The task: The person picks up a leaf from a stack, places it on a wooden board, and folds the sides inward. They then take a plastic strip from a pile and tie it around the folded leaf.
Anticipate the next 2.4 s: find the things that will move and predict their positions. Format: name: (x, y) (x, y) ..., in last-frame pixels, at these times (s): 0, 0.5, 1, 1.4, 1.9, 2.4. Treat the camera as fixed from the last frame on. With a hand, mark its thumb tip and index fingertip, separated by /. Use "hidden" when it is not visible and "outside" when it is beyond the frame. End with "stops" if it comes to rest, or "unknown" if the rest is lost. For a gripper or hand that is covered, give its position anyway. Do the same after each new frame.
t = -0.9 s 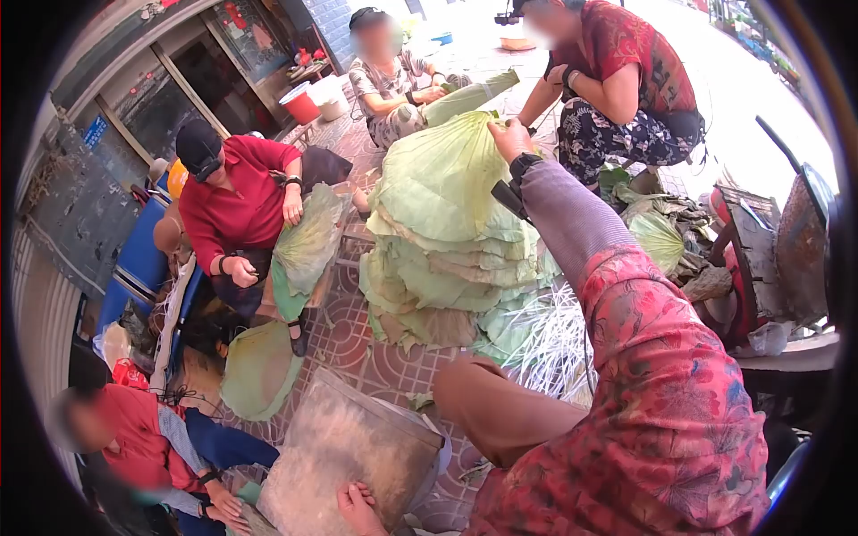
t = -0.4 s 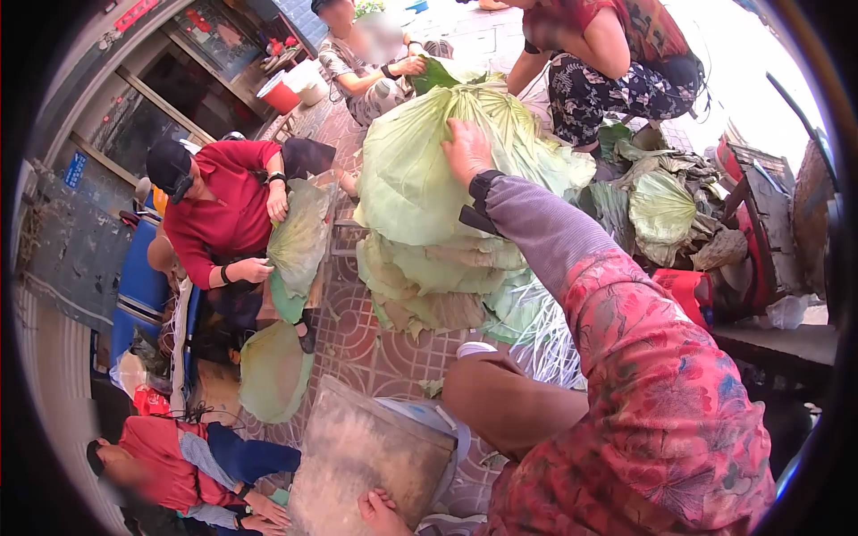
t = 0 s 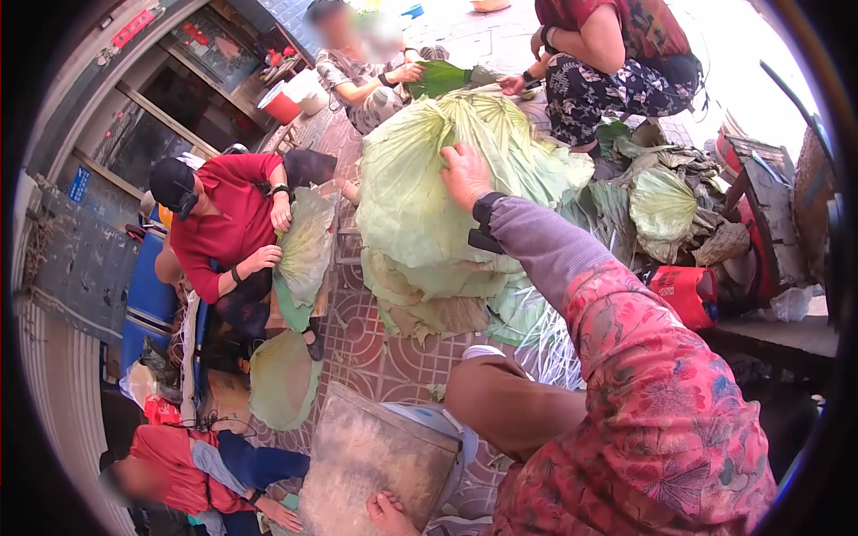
large green lotus leaf: (409, 185) (407, 192) (309, 250) (338, 495) (350, 504) (352, 525)
left hand: (380, 500)/(387, 500) (381, 500)/(388, 499) (362, 506)/(373, 497) outside/(362, 531) outside outside
right hand: (446, 173)/(441, 157) (436, 153)/(448, 138) (308, 345)/(296, 337) (406, 479)/(397, 482) (414, 468)/(401, 456) (414, 520)/(389, 525)

